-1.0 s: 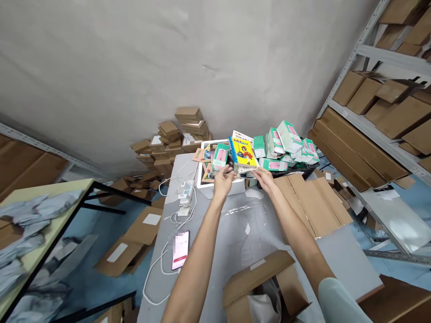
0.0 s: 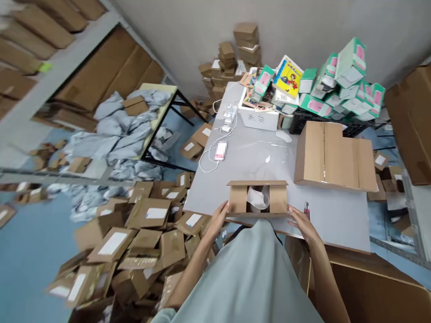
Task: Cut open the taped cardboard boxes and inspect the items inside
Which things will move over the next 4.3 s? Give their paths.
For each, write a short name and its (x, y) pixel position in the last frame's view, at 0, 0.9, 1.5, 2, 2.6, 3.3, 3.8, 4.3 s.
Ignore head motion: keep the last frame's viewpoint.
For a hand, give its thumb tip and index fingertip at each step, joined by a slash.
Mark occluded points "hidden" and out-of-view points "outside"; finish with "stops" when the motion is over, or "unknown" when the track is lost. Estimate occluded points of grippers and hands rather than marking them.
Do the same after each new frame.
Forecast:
open cardboard box with plastic wrap inside: (258, 198) outside outside outside hidden hidden hidden hidden
smaller taped cardboard box: (359, 164) (359, 164) (359, 164) (359, 164) (359, 164) (351, 164) (353, 164) (352, 197)
right hand: (289, 207)/(284, 204) outside/(152, 294) outside outside (297, 246)/(295, 230) (353, 183)/(353, 179) (366, 181)/(369, 179) (364, 222)/(362, 220)

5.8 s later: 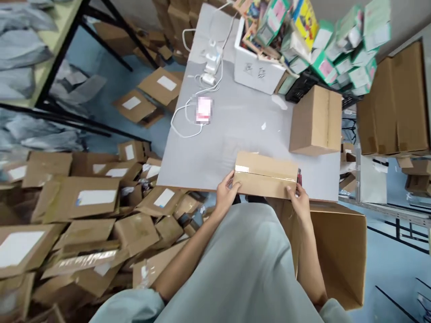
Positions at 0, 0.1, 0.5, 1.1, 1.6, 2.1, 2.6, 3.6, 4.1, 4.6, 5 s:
smaller taped cardboard box: (265, 176) (257, 176) (256, 175) (263, 157) (260, 152) (258, 150) (270, 155) (266, 163) (266, 162) (265, 155) (266, 154)
left hand: (240, 182)/(237, 169) (233, 182)/(230, 171) (223, 186)/(225, 183) (229, 167)/(229, 156) (232, 169)/(230, 164) (231, 169)/(228, 164) (232, 166)/(232, 165) (235, 176)/(235, 170) (234, 167)/(230, 160) (233, 166)/(230, 164) (238, 175)/(232, 167)

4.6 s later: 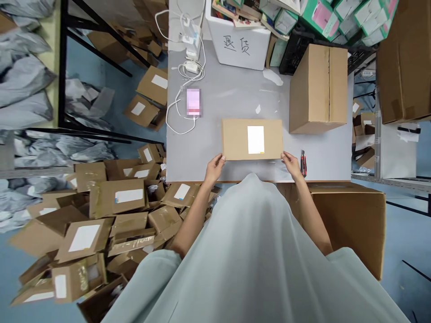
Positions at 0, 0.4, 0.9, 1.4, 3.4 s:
smaller taped cardboard box: (253, 139) (252, 138) (251, 151) (251, 145) (250, 151)
left hand: (226, 156)/(225, 153) (232, 164)/(227, 156) (226, 155)/(220, 147) (229, 152)/(223, 144) unknown
right hand: (280, 153)/(278, 150) (275, 160)/(276, 152) (279, 154)/(281, 145) (270, 152)/(283, 141) (279, 137)/(283, 151)

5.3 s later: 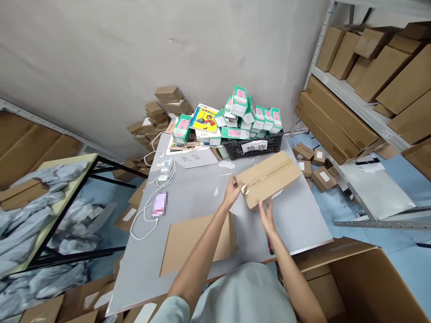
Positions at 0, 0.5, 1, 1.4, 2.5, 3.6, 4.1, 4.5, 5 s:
smaller taped cardboard box: (199, 243) (199, 243) (202, 242) (201, 241) (204, 249) (196, 256) (183, 257) stops
larger taped cardboard box: (269, 179) (264, 157) stops
red and black utility knife: (270, 244) (270, 244) (270, 244) (270, 244) (267, 234) (261, 216) (197, 251) (193, 255) (191, 256)
left hand: (243, 182)/(236, 175) (218, 212)/(213, 204) (165, 248)/(181, 252) (164, 254)/(187, 250) (173, 265)/(182, 260) (172, 271)/(179, 250) (167, 273)/(180, 254) stops
right hand: (259, 203)/(267, 198) (253, 178)/(257, 177) (241, 232)/(240, 234) (235, 232)/(230, 233) (252, 233)/(259, 232) (251, 230)/(255, 217) (187, 260)/(190, 250) (182, 261)/(183, 255) (179, 264)/(177, 258)

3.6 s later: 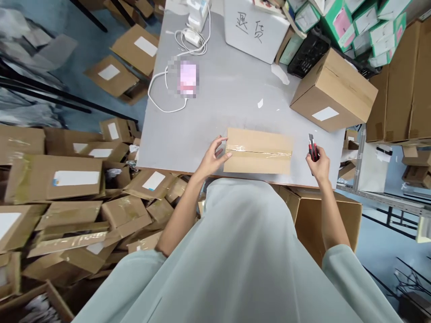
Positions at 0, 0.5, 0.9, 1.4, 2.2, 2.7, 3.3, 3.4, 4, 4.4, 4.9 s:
smaller taped cardboard box: (258, 152) (248, 147) (243, 147) (243, 148) (253, 149) (258, 151) (243, 146) (241, 146) (275, 148) (267, 137) (269, 134)
red and black utility knife: (313, 149) (252, 149) (247, 150) (245, 150) (287, 153) (319, 158) (283, 166) (280, 164) (309, 137) (291, 120) (266, 156)
left hand: (232, 154)/(227, 140) (229, 153)/(232, 143) (228, 153)/(233, 143) (229, 153)/(233, 143) (230, 153)/(232, 141) (234, 152)/(231, 141) (204, 148)/(195, 139) (201, 147)/(192, 140) (253, 154)/(249, 148) (244, 135)/(241, 126) (245, 140)/(240, 127)
right hand: (307, 155)/(311, 147) (254, 151)/(249, 145) (250, 149)/(241, 145) (250, 151)/(237, 145) (278, 153)/(271, 151) (318, 158)/(310, 155) (281, 151)/(278, 160) (279, 151)/(276, 159) (302, 136)/(306, 146) (287, 123)/(292, 125) (266, 164)/(265, 147)

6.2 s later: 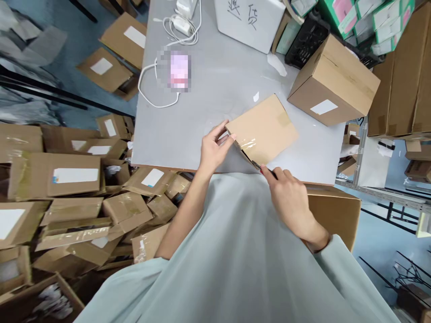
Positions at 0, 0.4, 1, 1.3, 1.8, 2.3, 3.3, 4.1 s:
smaller taped cardboard box: (263, 132) (263, 132) (264, 129) (264, 130) (264, 129) (267, 133) (267, 132) (270, 144)
red and black utility knife: (267, 171) (303, 130) (253, 153) (250, 155) (247, 151) (252, 155) (262, 161) (258, 166)
left hand: (236, 135)/(229, 120) (236, 137)/(231, 120) (235, 138)/(232, 120) (235, 138)/(232, 121) (234, 135)/(230, 118) (241, 142)/(236, 125) (244, 143)/(235, 125) (240, 144)/(236, 129)
right hand: (272, 180)/(259, 164) (294, 126)/(295, 129) (258, 163)/(254, 148) (261, 165)/(251, 149) (253, 162)/(247, 148) (255, 168)/(250, 160) (270, 171)/(257, 154) (259, 174)/(255, 161)

